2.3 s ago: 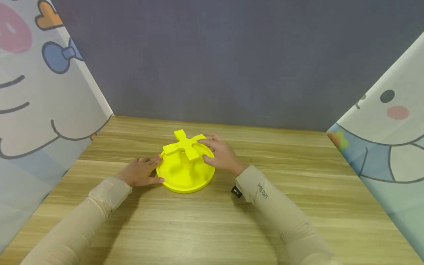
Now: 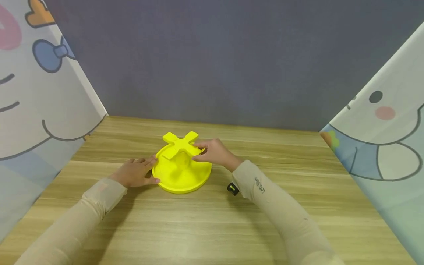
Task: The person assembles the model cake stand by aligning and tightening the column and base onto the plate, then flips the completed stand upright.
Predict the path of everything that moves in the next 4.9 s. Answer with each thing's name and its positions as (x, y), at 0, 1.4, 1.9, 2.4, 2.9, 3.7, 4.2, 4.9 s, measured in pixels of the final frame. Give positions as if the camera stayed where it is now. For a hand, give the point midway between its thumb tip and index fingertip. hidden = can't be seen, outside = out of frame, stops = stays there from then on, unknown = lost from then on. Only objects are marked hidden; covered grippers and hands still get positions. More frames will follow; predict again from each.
right hand: (190, 153) (190, 150) (186, 154) (192, 140) (193, 145) (191, 156) (184, 165) (193, 144)

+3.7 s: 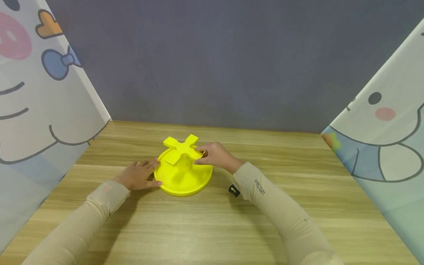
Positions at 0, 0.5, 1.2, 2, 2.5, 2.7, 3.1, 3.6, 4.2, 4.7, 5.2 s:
right hand: (192, 158) (185, 167) (194, 147) (192, 156) (189, 155) (191, 144) (189, 148) (188, 151) (187, 154) (188, 154) (190, 155)

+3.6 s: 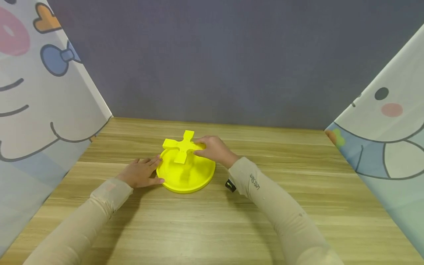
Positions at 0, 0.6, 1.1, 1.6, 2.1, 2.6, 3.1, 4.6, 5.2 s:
left hand: (160, 173) (159, 174) (159, 173) (159, 172) (160, 173) (160, 164) (150, 153) (157, 165) (156, 163)
right hand: (191, 149) (190, 151) (191, 152) (193, 153) (193, 153) (213, 140) (217, 148) (210, 163) (211, 158)

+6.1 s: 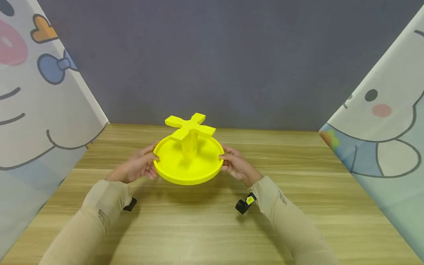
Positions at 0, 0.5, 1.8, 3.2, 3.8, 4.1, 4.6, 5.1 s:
yellow cross-shaped base with column: (190, 128) (187, 123) (195, 116) hidden hidden hidden (200, 173) (202, 172)
round yellow cake stand plate: (189, 158) (187, 155) (190, 146) (196, 142) stops
left hand: (156, 150) (155, 148) (156, 142) (160, 137) (162, 131) (164, 132) (164, 135) (166, 137)
right hand: (218, 150) (218, 154) (221, 152) (226, 143) (225, 138) stops

